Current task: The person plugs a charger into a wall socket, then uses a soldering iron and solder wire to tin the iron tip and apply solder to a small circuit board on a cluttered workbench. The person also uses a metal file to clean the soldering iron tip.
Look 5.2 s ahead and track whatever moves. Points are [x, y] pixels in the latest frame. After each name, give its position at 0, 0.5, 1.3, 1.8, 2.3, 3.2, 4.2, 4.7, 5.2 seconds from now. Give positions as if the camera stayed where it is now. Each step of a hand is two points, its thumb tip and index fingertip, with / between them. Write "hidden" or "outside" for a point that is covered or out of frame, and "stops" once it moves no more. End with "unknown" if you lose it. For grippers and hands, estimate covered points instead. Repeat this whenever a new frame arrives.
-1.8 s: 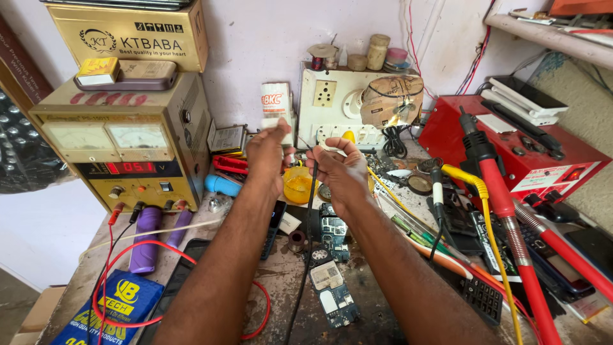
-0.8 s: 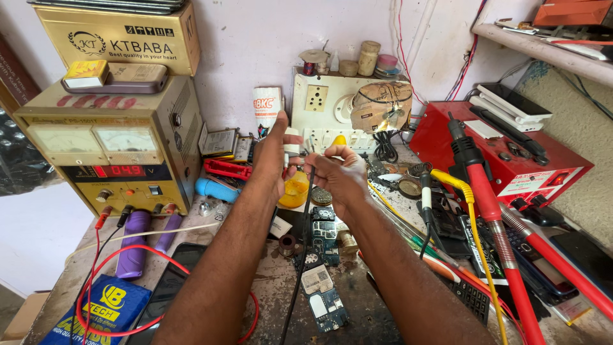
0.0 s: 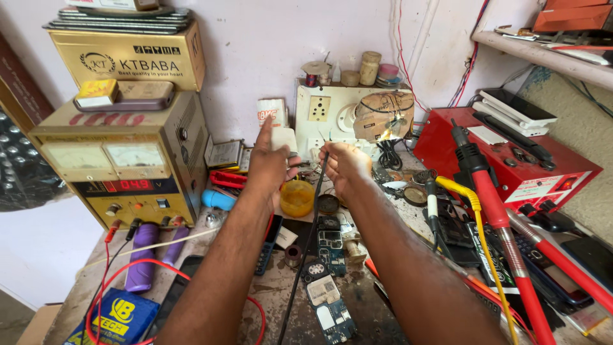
white charger adapter: [284, 140] [274, 132] [274, 132] [275, 132] [275, 133] [273, 131] [278, 131] [283, 133] [283, 133]
black power cord: [313, 218] [304, 209] [301, 208] [304, 209] [303, 209] [306, 206] stops
left hand: [287, 149]/[268, 118] [278, 141]/[266, 131] [279, 137]/[264, 132] [280, 137]/[264, 132] [280, 137]/[265, 134] [278, 137]/[262, 134] [283, 137]/[271, 132] [285, 140]/[275, 136] [287, 141]/[277, 136]
right hand: [330, 146]/[329, 145] [323, 124]/[325, 127] [323, 122]/[331, 129] [322, 122]/[324, 125] [322, 122]/[327, 123] [319, 123]/[333, 122] [325, 124]/[335, 125] [322, 123]/[338, 122] [324, 120]/[340, 122]

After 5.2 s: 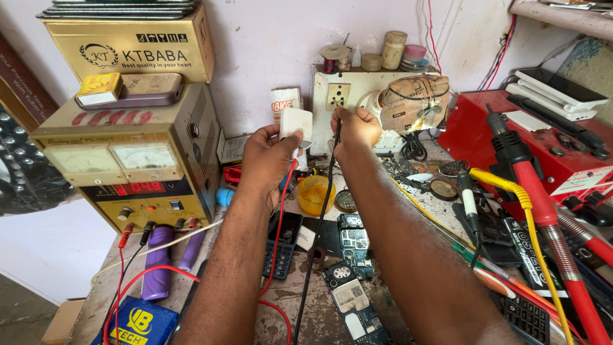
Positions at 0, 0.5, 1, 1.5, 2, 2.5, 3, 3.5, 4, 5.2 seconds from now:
white charger adapter: [296, 126] [296, 125] [295, 125] [299, 127] [307, 131] [314, 129] [319, 128] [337, 127] [342, 125] [342, 119]
black power cord: [325, 201] [324, 202] [322, 198] [319, 199] [315, 205] [323, 210] [313, 215] [313, 215] [314, 222] [308, 277]
left hand: [301, 134]/[288, 129] [301, 135]/[288, 129] [299, 135]/[286, 127] [303, 135]/[291, 130] [310, 140]/[299, 133] [316, 139]/[308, 133] [311, 136]/[310, 132] [314, 121]/[332, 137] [322, 160]/[311, 148] [339, 180]/[319, 152]
right hand: [339, 108]/[357, 110] [335, 108]/[345, 113] [335, 103]/[345, 108] [331, 102]/[338, 105] [334, 108]/[334, 113] [338, 108]/[336, 113] [350, 128]/[351, 137] [323, 139]/[349, 135] [323, 136]/[355, 132] [325, 131]/[356, 125]

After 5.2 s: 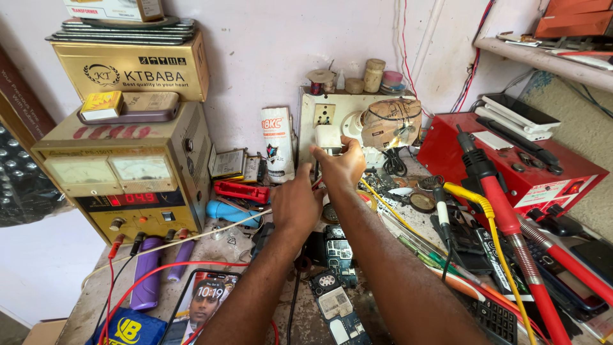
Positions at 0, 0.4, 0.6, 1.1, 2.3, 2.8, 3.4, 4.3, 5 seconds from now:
white charger adapter: [328, 137] [326, 134] [326, 135] [327, 135] [323, 123] [325, 133] [331, 139] stops
black power cord: [296, 283] [295, 282] [294, 282] [296, 284] [292, 278] [335, 236] stops
soldering iron with black and white handle: [439, 196] [439, 196] [439, 196] [439, 196] [439, 196] [439, 196] [441, 206] [399, 292] [383, 300]
left hand: [325, 192]/[307, 166] [324, 194]/[305, 162] [324, 193]/[305, 161] [324, 193]/[304, 160] [320, 170]/[314, 155] [323, 192]/[313, 172] [319, 247]/[314, 230] [421, 340]/[438, 338] [388, 325]/[379, 323]
right hand: [313, 148]/[341, 142] [312, 147]/[341, 139] [313, 147]/[342, 139] [313, 144]/[341, 136] [312, 129]/[343, 125] [332, 136]/[344, 153] [444, 246]/[444, 207] [414, 330]/[418, 320] [481, 240]/[441, 240]

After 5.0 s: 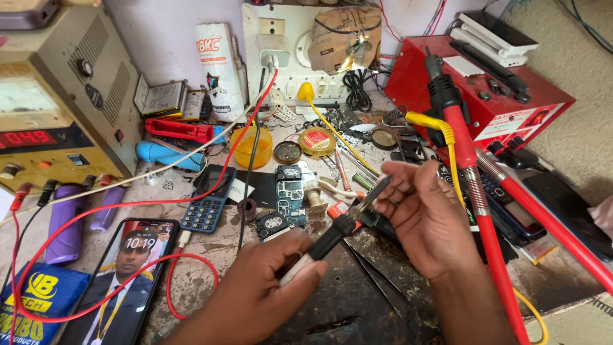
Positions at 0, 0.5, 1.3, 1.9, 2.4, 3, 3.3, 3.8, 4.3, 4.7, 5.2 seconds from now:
soldering iron with black and white handle: [328, 241] [330, 248] [327, 250] [326, 255] [325, 252] [317, 249] [298, 289] [290, 325] [306, 305] [277, 278] [228, 244]
black metal tweezers: [375, 275] [375, 275] [375, 275] [375, 275] [375, 275] [375, 275] [373, 267] [409, 254] [387, 250] [361, 266] hidden
left hand: [320, 271]/[312, 268] [316, 276]/[306, 273] [317, 276]/[302, 277] [318, 278]/[286, 288] [316, 272]/[288, 288] [309, 269]/[286, 292] [280, 317]/[274, 333] outside/[276, 329] [300, 320]/[292, 319] [265, 311]/[274, 305] [216, 280]/[239, 272]
right hand: [435, 170]/[391, 172] [434, 178]/[391, 176] [402, 187]/[389, 187] [443, 177]/[414, 193] [397, 196]/[396, 173] [418, 194]/[409, 185] [370, 275]/[380, 254] [420, 271]/[421, 260] [397, 271]/[399, 247] [345, 215]/[350, 191] [270, 102]/[292, 107]

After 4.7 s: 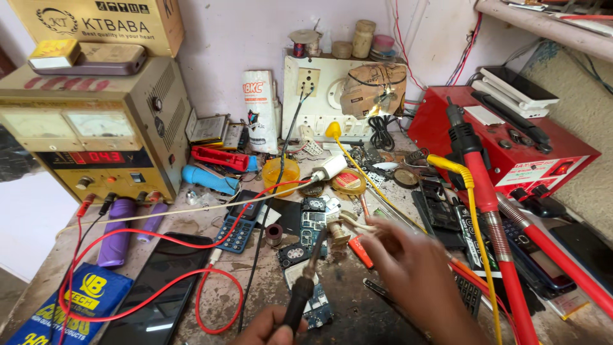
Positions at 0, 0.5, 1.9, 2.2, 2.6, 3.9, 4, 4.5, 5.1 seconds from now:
white charger adapter: [331, 168] [331, 168] [331, 168] [331, 168] [331, 168] [331, 168] [331, 168] [331, 168] [330, 150]
black power cord: [275, 189] [275, 189] [280, 153] [279, 152] [278, 151] [281, 154] [280, 153] [274, 158] [274, 158]
soldering iron with black and white handle: [299, 299] [261, 258] [265, 253] [265, 253] [264, 253] [259, 253] [259, 251] [257, 252] [254, 251]
left hand: [288, 327]/[295, 324] [256, 286]/[272, 284] [263, 276]/[273, 277] [263, 277]/[272, 277] [264, 278]/[273, 277] [258, 275]/[268, 275] [257, 274]/[268, 273] [255, 277]/[270, 271] [252, 275]/[268, 273]
right hand: [368, 243]/[373, 223] [307, 141]/[326, 146] [307, 89]/[305, 94] [308, 88]/[305, 91] [306, 87]/[307, 93] [302, 88]/[307, 87] [302, 87]/[306, 88] [317, 143]/[333, 151] [318, 154]/[341, 143]

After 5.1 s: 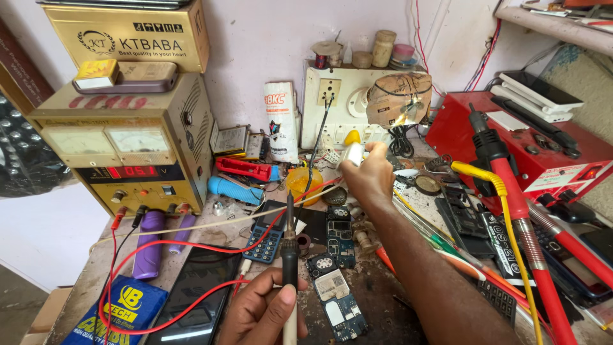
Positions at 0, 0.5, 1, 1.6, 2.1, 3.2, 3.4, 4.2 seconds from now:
white charger adapter: [352, 156] [335, 117] [325, 111] [326, 110] [328, 98] [331, 106] stops
soldering iron with black and white handle: [289, 262] [289, 261] [288, 263] [287, 263] [288, 264] [362, 244] [370, 260] [407, 307]
black metal tweezers: [405, 305] [405, 305] [405, 305] [405, 305] [405, 305] [405, 305] [429, 314] [468, 226]
left hand: [290, 286]/[303, 283] [288, 284]/[300, 280] [290, 286]/[300, 283] [290, 286]/[296, 286] [289, 288]/[297, 288] [369, 264]/[370, 267] [376, 283]/[380, 281] [407, 335]/[403, 327]
right hand: [344, 162]/[367, 149] [338, 126]/[336, 119] [314, 125]/[325, 111] [315, 124]/[335, 110] [320, 103]/[343, 103] [418, 252]/[420, 247] [418, 318]/[425, 304] [462, 226]/[461, 221]

